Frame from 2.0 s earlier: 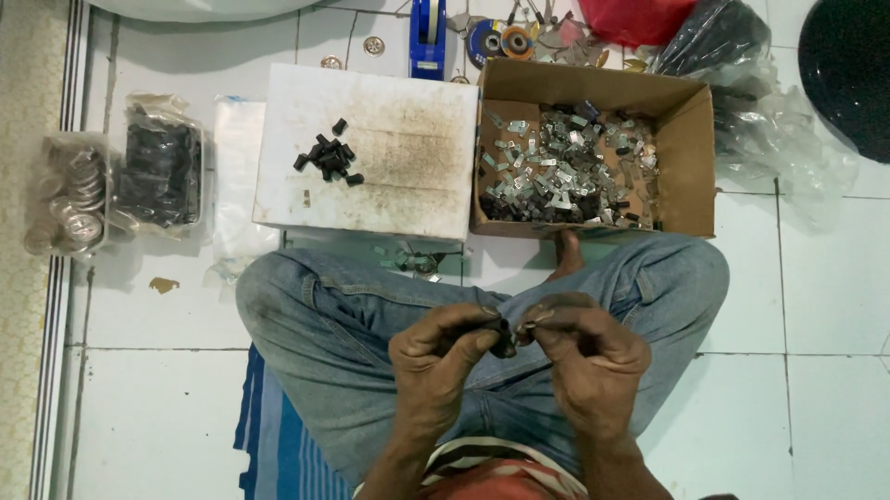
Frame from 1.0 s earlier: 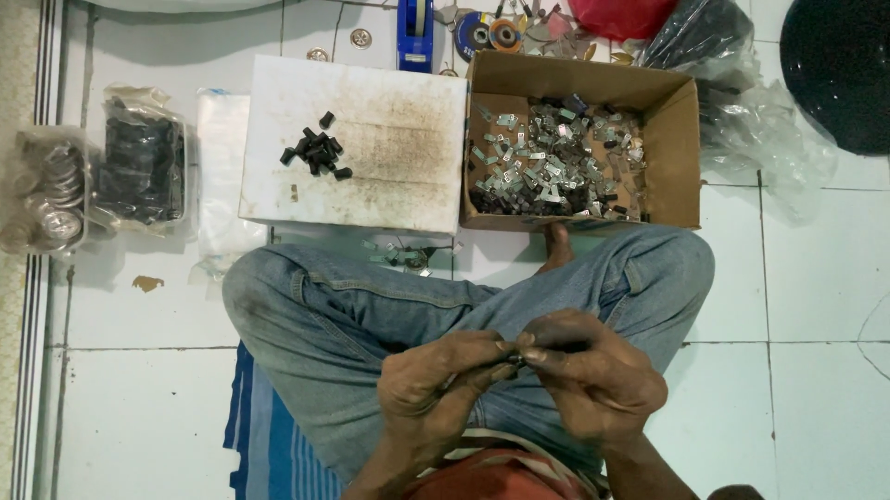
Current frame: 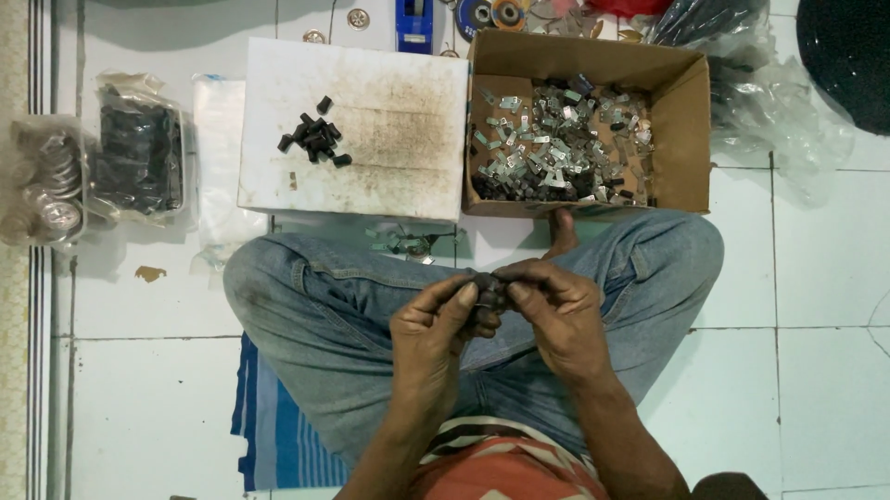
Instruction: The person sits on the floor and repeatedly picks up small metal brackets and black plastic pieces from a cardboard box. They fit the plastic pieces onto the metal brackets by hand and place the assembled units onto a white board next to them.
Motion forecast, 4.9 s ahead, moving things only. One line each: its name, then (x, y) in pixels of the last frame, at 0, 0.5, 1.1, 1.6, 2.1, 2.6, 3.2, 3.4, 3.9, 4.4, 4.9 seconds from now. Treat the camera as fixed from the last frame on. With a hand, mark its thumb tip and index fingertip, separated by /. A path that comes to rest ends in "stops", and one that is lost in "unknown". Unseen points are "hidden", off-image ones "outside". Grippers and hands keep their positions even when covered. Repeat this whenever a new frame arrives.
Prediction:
small black plastic piece: (485, 286) (494, 291) (476, 301) (359, 208) (309, 144) hidden hidden hidden hidden hidden hidden
left hand: (473, 293)/(477, 279) (489, 307)/(488, 287) (475, 306)/(481, 300) (371, 209)/(362, 198) (324, 148)/(309, 138) (452, 156)/(459, 137) (465, 149)/(458, 133) (464, 159)/(462, 138) (474, 156)/(478, 141) (477, 151)/(485, 139) (465, 158)/(461, 143)
right hand: (513, 290)/(500, 276) (507, 298)/(504, 289) (492, 300)/(481, 302) (438, 221)/(428, 209) (501, 175)/(494, 164) (500, 190)/(508, 182) (477, 158)/(481, 160) (469, 171)/(472, 170) (488, 151)/(488, 141) (493, 129)/(495, 122) (482, 135)/(475, 128)

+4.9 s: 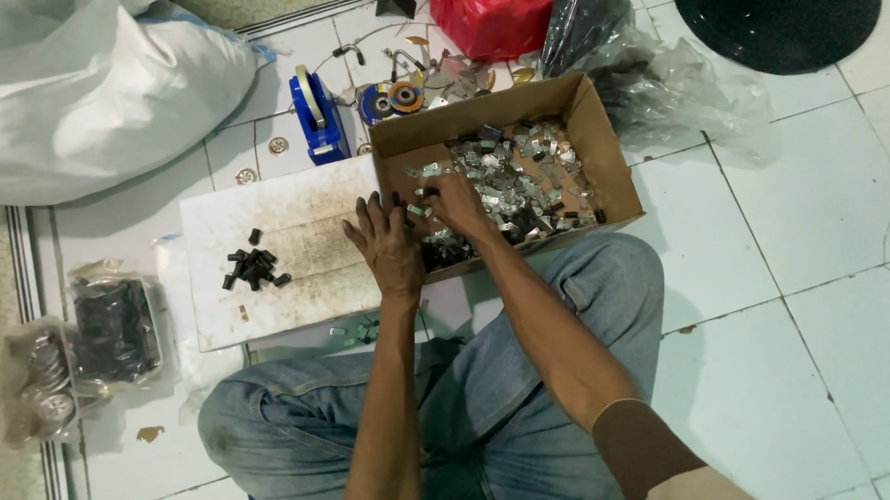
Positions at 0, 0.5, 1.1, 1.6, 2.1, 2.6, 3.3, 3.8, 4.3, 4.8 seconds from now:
small black plastic piece: hidden hidden hidden hidden hidden (389, 241) (364, 346) (363, 386) (360, 378) (370, 408)
small metal bracket: hidden hidden hidden hidden hidden (413, 225) (406, 342) (365, 385) (365, 376) (386, 404)
left hand: (412, 223)/(402, 212) (400, 233)/(399, 217) (415, 219)/(426, 196) (421, 243)/(423, 201) (430, 231)/(436, 217) (381, 243)/(384, 233) (354, 362)/(355, 333) (353, 394)/(349, 373) (356, 393)/(346, 376) (374, 415)/(356, 403)
right hand: (426, 195)/(418, 191) (412, 205)/(417, 206) (423, 211)/(420, 205) (424, 221)/(420, 217) (428, 229)/(422, 222) (427, 231)/(422, 221) (416, 343)/(413, 335) (379, 389)/(376, 382) (379, 383)/(379, 381) (392, 408)/(393, 407)

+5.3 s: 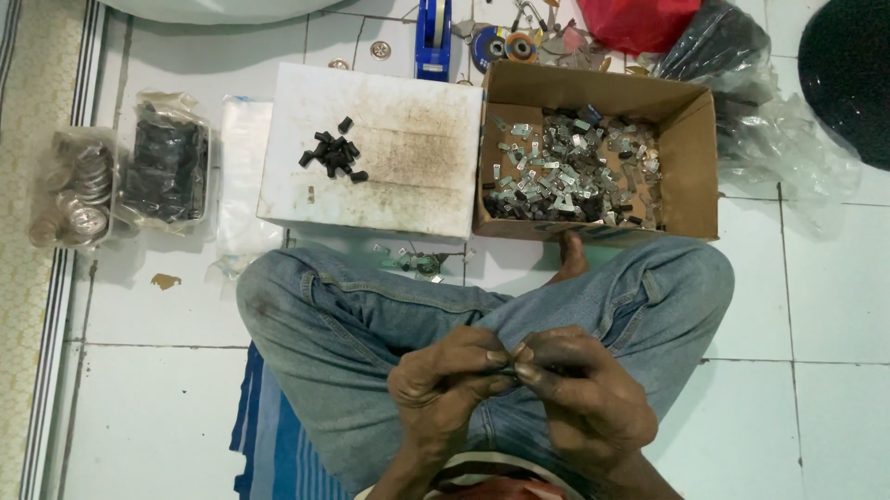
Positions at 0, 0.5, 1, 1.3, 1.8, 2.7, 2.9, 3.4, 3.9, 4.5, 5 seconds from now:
small black plastic piece: (506, 367) (478, 323) (482, 295) (480, 296) (454, 283) (334, 163) hidden hidden hidden hidden hidden
left hand: (511, 381)/(496, 361) (480, 333)/(471, 313) (471, 308)/(471, 292) (473, 310)/(470, 295) (451, 291)/(454, 283) (343, 165)/(331, 149) (423, 171)/(419, 157) (493, 197)/(498, 197) (500, 210)/(514, 187) (510, 204)/(506, 195) (509, 204)/(506, 192)
right hand: (547, 398)/(525, 374) (494, 327)/(489, 320) (498, 297)/(490, 288) (491, 306)/(487, 295) (464, 286)/(461, 281) (507, 210)/(504, 193) (551, 178)/(547, 172) (525, 207)/(521, 200) (515, 207)/(516, 205) (521, 202)/(515, 184) (513, 198)/(510, 185)

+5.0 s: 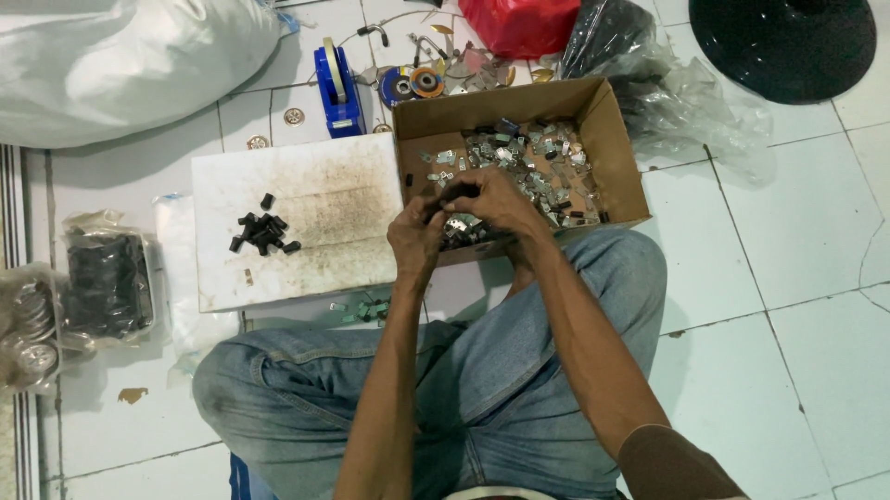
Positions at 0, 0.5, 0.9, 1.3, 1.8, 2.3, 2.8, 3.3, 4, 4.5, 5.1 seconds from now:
small black plastic piece: (434, 207) (440, 201) (433, 200) (423, 200) (424, 202) (423, 202) (422, 192) (439, 197) stops
small metal bracket: hidden hidden hidden hidden hidden hidden (448, 168) (444, 191) hidden hidden hidden
left hand: (449, 215)/(444, 203) (452, 209)/(442, 200) (446, 201)/(443, 201) (435, 200)/(429, 195) (438, 204)/(429, 198) (441, 202)/(432, 198) (428, 198)/(423, 182) (445, 198)/(443, 189) (448, 202)/(449, 193) (446, 203)/(444, 194) (444, 204)/(442, 195)
right hand: (448, 209)/(442, 197) (454, 215)/(445, 201) (459, 207)/(453, 201) (477, 231)/(469, 227) (474, 198)/(472, 194) (456, 195)/(449, 183) (451, 177)/(449, 163) (453, 202)/(444, 188) (453, 210)/(437, 194) stops

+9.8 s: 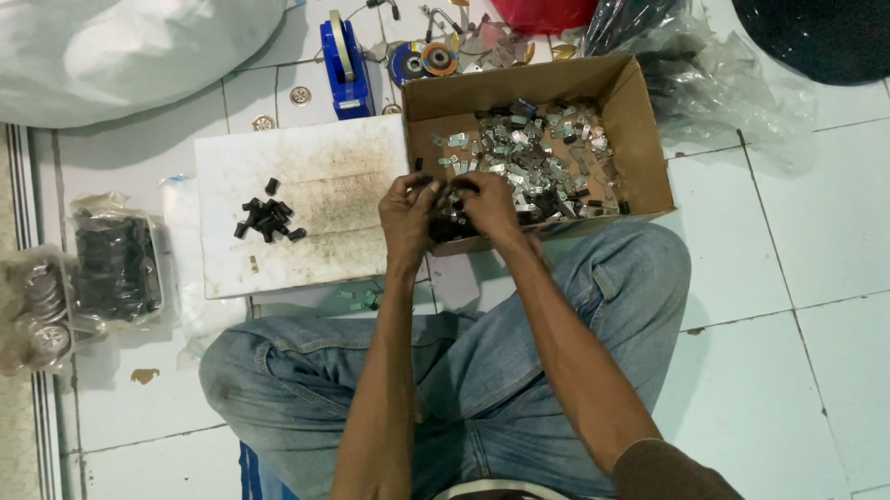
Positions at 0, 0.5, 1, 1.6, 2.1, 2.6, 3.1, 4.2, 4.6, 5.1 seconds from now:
small black plastic piece: (428, 182) (427, 174) (426, 178) (425, 177) (425, 183) (426, 182) (437, 182) (439, 176) (441, 177) (448, 180)
left hand: (438, 180)/(428, 170) (439, 178)/(433, 170) (436, 179)/(431, 173) (439, 180)/(435, 172) (440, 182)/(437, 177) (437, 184)/(435, 180) (443, 186)/(444, 173) (447, 180)/(446, 169) (447, 183)/(446, 172) (443, 189)/(444, 177)
right hand: (458, 198)/(450, 182) (453, 181)/(440, 188) (453, 200)/(445, 188) (468, 180)/(467, 168) (490, 198)/(495, 194) (470, 208)/(470, 196) (456, 170)/(456, 159) (452, 180)/(448, 168) (450, 180)/(440, 173) (453, 185)/(442, 179)

